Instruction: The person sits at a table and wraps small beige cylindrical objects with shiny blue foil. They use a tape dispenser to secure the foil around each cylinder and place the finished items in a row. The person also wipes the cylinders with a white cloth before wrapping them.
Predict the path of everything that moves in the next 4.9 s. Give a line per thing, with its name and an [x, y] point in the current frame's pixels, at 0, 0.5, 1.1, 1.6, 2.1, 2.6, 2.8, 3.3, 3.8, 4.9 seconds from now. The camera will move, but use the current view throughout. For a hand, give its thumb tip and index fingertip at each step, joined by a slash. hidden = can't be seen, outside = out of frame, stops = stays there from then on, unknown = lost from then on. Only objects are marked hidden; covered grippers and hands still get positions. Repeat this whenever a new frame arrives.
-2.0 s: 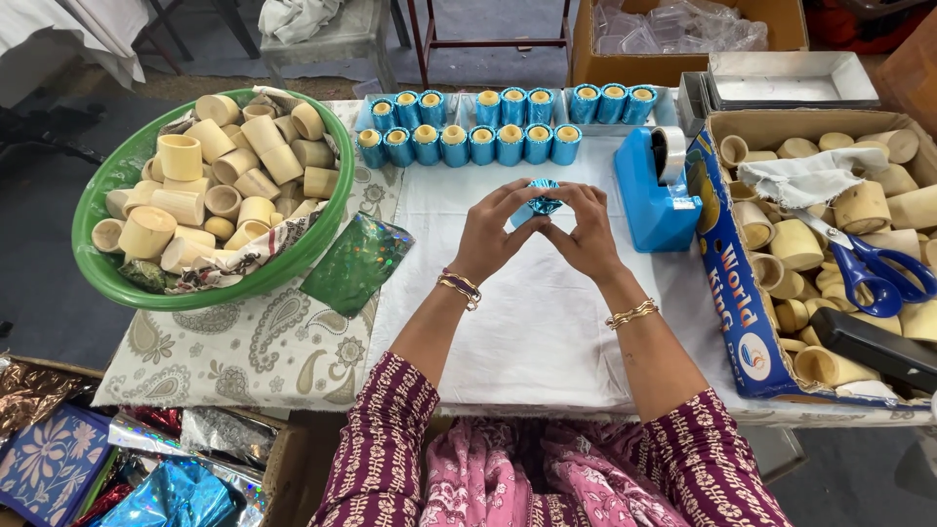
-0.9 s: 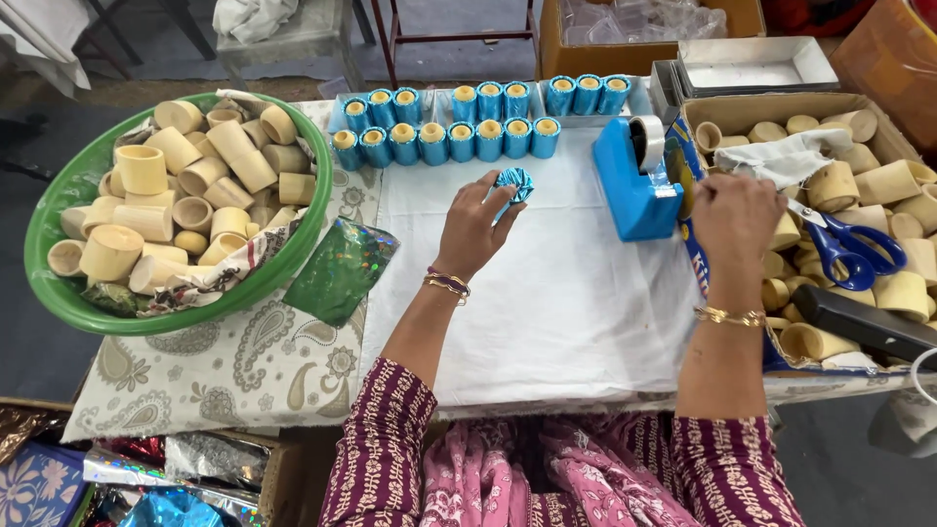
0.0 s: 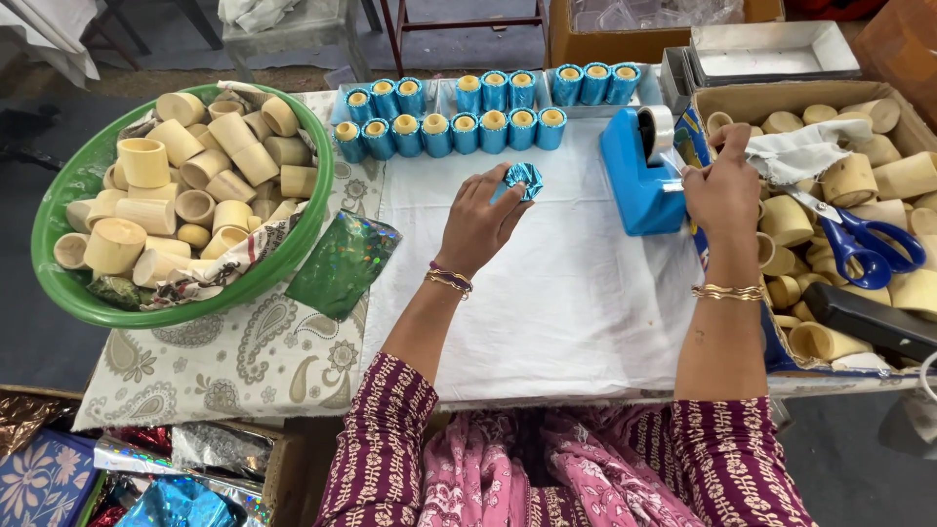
blue foil-wrapped cylinder: [520, 186] [521, 187] [526, 189] [530, 193] [531, 190] [525, 187] [526, 192] [535, 202] [530, 199] [519, 205]
left hand: [532, 207]/[523, 189] [533, 208]/[524, 190] [533, 209]/[530, 192] [536, 214]/[534, 194] [538, 213]/[534, 194] [538, 209]/[522, 189] [531, 201]/[516, 177] [520, 194]/[523, 173] [498, 180]/[510, 158] [510, 206]/[504, 196]
right hand: [689, 168]/[720, 144] [680, 198]/[706, 175] [545, 194]/[568, 173] [540, 186]/[569, 166] [539, 187]/[591, 170] [570, 188]/[570, 161] [531, 213]/[530, 174] [524, 220]/[537, 172] [531, 228]/[535, 180] [517, 226]/[534, 207]

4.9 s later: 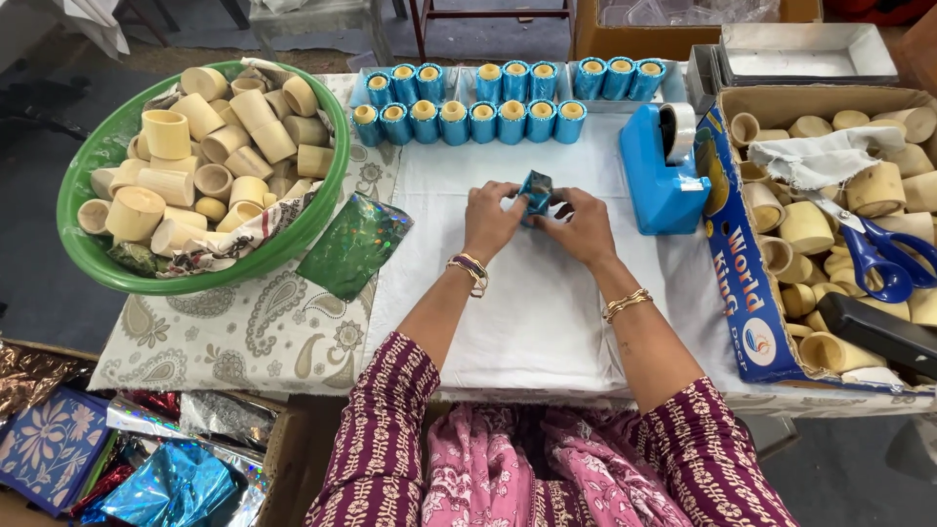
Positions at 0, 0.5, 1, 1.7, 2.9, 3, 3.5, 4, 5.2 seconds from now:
blue foil-wrapped cylinder: [534, 198] [537, 210] [538, 211] [541, 211] [543, 212] [544, 212] [538, 220] stops
left hand: [526, 198]/[520, 188] [533, 198]/[530, 194] [538, 204]/[539, 199] [549, 214]/[541, 214] [549, 213]/[543, 215] [547, 207]/[545, 211] stops
right hand: [532, 219]/[550, 200] [546, 206]/[553, 195] [547, 201]/[560, 190] [815, 211]/[821, 203] [839, 269]/[829, 270] [823, 259]/[818, 251] [551, 213]/[550, 187] [562, 208]/[558, 188] [545, 219]/[540, 203]

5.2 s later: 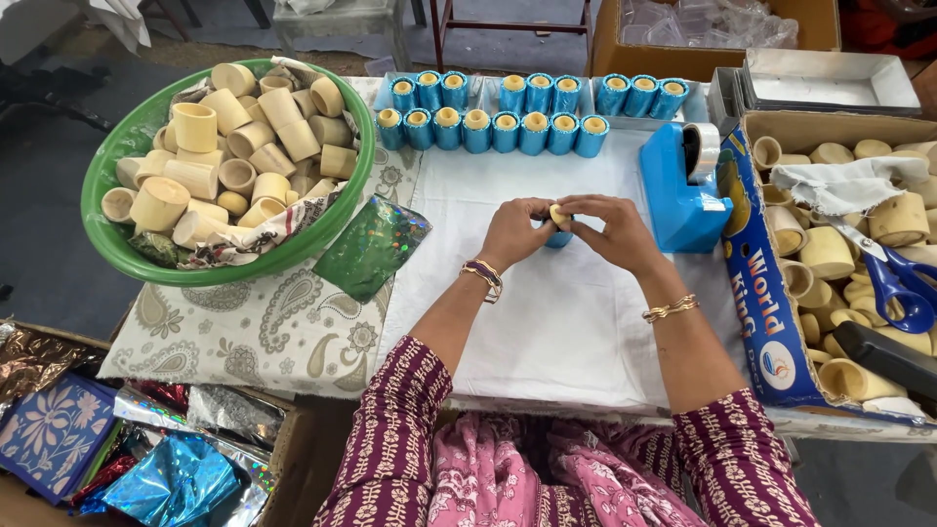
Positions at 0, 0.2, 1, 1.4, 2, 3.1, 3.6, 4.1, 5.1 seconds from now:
blue foil-wrapped cylinder: [558, 231] [555, 232] [560, 232] [558, 230] [555, 221] [596, 180] [613, 133] [611, 144] [611, 144]
small round beige cap: [559, 215] [557, 216] [563, 220] [562, 217] [557, 215] [592, 177] [617, 122] [614, 134] [614, 134]
beige wooden cylinder: [290, 124] [290, 124] [290, 124] [290, 124] [290, 124] [290, 124] [290, 124] [290, 124] [275, 136]
left hand: [560, 221]/[562, 213] [554, 210]/[558, 210] [548, 216]/[553, 214] [549, 213]/[549, 212] [542, 202]/[563, 204] [537, 210]/[525, 197] [545, 221]/[538, 207] [538, 232]/[544, 221] [326, 138]/[268, 111]
right hand: [562, 226]/[557, 211] [564, 227]/[557, 213] [561, 240]/[558, 208] [561, 236]/[558, 211] [551, 241]/[578, 162] [586, 200]/[593, 161] [614, 151]/[609, 113] [474, 314]/[448, 283] [550, 252]/[546, 237]

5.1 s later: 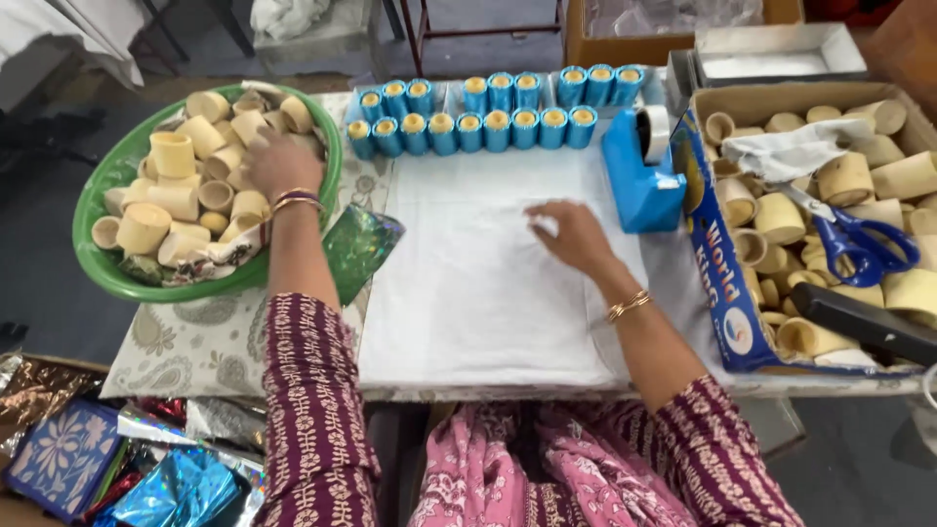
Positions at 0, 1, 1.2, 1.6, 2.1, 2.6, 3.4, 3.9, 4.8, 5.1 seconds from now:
beige wooden cylinder: [263, 141] [366, 97] [456, 121] [510, 202] [501, 203] [518, 187] [516, 200] [532, 213] [514, 210] [546, 211]
white cloth: [788, 151] [775, 101] [802, 84] [508, 195] [503, 191] [542, 222] [527, 208] [549, 211] [523, 195] [560, 239]
left hand: [313, 138]/[256, 117] [344, 88]/[346, 89] [428, 111]/[438, 113] [519, 193]/[518, 181] [501, 187]/[506, 186] [543, 184]/[509, 155] [514, 177]/[518, 170] [539, 195]/[538, 189] [514, 189]/[530, 192] [570, 218]/[546, 206]
right hand: [532, 227]/[527, 214] [796, 105]/[800, 102] [855, 52]/[852, 58] [518, 198]/[510, 179] [516, 204]/[515, 179] [546, 185]/[531, 192] [521, 199]/[527, 197] [547, 185]/[537, 198] [534, 197]/[540, 176] [557, 179]/[541, 207]

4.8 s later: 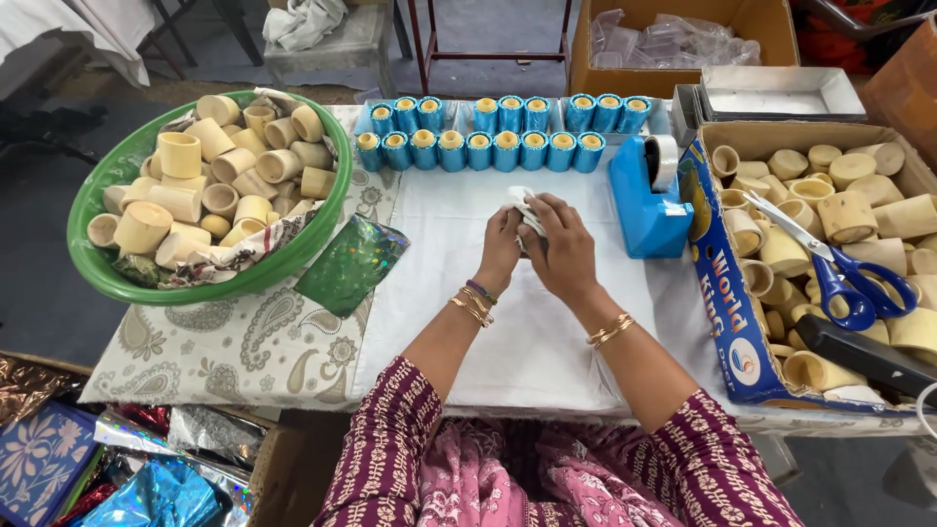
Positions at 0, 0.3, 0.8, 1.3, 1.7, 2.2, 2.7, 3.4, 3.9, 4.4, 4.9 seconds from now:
beige wooden cylinder: [515, 227] [549, 229] [531, 216] [555, 224] [529, 221] [572, 224] [537, 224] [523, 227] [547, 225] [550, 228] [556, 229]
white cloth: [527, 212] [560, 256] [570, 224] [590, 216] [550, 191] [595, 216] [567, 214] [552, 219] [565, 222] [568, 223] [632, 251]
left hand: [516, 206]/[531, 210] [572, 237]/[548, 224] [532, 206]/[517, 187] [566, 227]/[564, 202] [530, 206]/[539, 209] [589, 243]/[579, 231] [524, 202]/[549, 217] [508, 202]/[533, 212] [550, 220]/[544, 205] [554, 212]/[543, 206] [562, 217]/[546, 211]
right hand: [538, 214]/[544, 195] [558, 199]/[541, 225] [569, 195]/[566, 212] [566, 196]/[579, 203] [538, 223]/[543, 193] [577, 195]/[558, 203] [549, 206]/[562, 189] [529, 225]/[543, 204] [555, 209]/[543, 230] [573, 204]/[564, 206] [627, 252]/[641, 247]

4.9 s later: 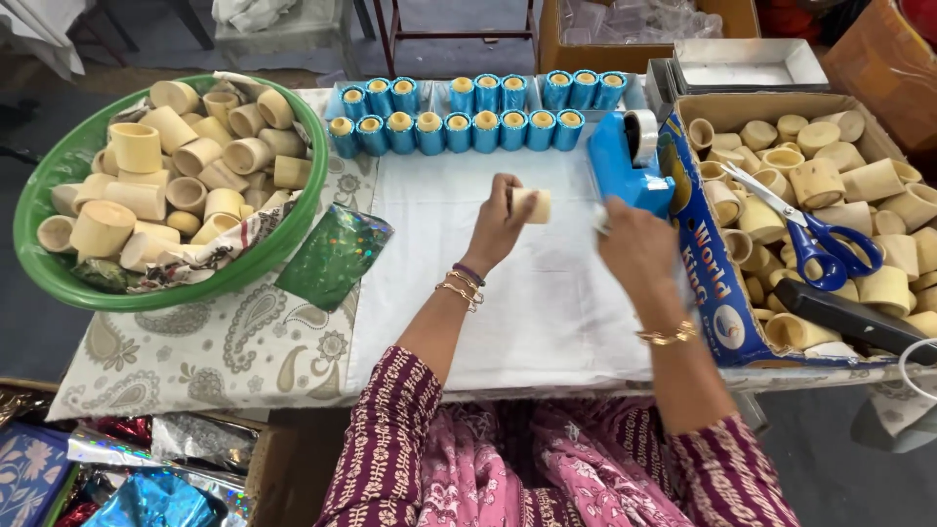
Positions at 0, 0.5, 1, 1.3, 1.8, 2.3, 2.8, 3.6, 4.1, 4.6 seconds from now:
beige wooden cylinder: [529, 206] [553, 263] [549, 264] [545, 257] [540, 253] [562, 226] [534, 260] [567, 219] [567, 224] [578, 204]
white cloth: [605, 224] [679, 270] stops
green holographic foil sheet: [334, 256] [334, 256] [321, 259] [357, 247] [376, 238] [487, 205] [478, 222] [341, 232] [326, 250] [326, 250]
blue and silver foil sheet: hidden hidden [360, 213] [363, 226] [377, 217] [510, 185] [519, 194] [546, 176] [525, 204] [506, 239]
left hand: [534, 193]/[518, 188] [453, 219]/[417, 199] [367, 219]/[358, 216] [369, 213]/[353, 214] [362, 190]/[351, 179] [458, 190]/[467, 178] [498, 278]/[481, 239] [398, 287]/[352, 273] [507, 217]/[479, 171] [487, 201]/[492, 204]
right hand: [600, 226]/[613, 220] [537, 243]/[534, 229] [531, 267]/[526, 238] [538, 287]/[524, 242] [524, 281]/[524, 241] [540, 230]/[558, 199] [525, 279]/[502, 219] [550, 219]/[549, 192] [562, 218]/[560, 191] [587, 198]/[598, 183]

